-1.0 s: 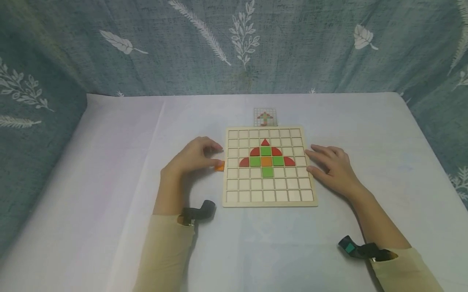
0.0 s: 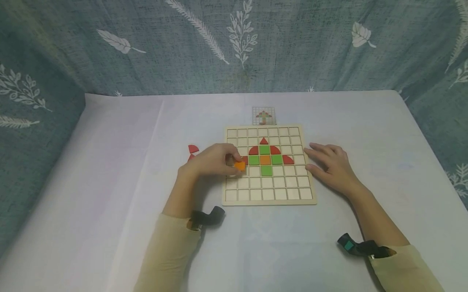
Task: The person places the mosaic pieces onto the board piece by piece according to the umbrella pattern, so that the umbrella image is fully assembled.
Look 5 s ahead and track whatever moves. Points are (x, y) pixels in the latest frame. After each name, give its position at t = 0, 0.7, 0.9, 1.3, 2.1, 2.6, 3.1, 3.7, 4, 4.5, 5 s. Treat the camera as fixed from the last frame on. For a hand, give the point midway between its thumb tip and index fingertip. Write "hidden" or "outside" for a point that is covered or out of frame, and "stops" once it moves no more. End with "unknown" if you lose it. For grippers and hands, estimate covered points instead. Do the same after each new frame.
orange square mosaic piece: (240, 166) (260, 181) (263, 181) (267, 182) stops
red quarter-circle mosaic piece: (193, 148) (193, 148) (193, 148) (193, 148) (193, 148) (193, 148) (193, 148) (195, 150) (198, 150) (197, 150) (204, 150)
left hand: (235, 168) (254, 181) (256, 181) (259, 182) (242, 170) (223, 156) (194, 144) (187, 150) (196, 151) (193, 153) (201, 153)

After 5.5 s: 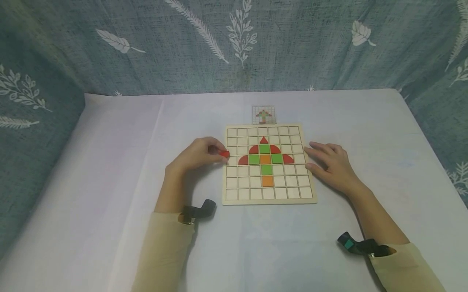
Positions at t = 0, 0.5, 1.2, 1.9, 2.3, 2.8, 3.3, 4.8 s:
red quarter-circle mosaic piece: (224, 154) (242, 162) (265, 184) (269, 192) stops
left hand: (220, 157) (239, 165) (260, 186) (263, 196) (262, 195) (259, 193) (260, 192) (230, 172)

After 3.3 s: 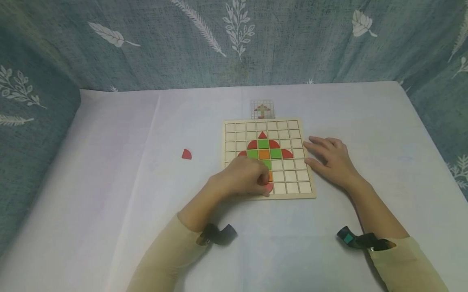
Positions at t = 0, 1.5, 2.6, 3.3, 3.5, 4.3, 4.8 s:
red quarter-circle mosaic piece: (186, 154) (186, 154) (186, 155) (193, 159) (194, 158) (207, 155) (226, 161)
left hand: (259, 188) (228, 169) (180, 156) (183, 153) (186, 156) (204, 157) (224, 164)

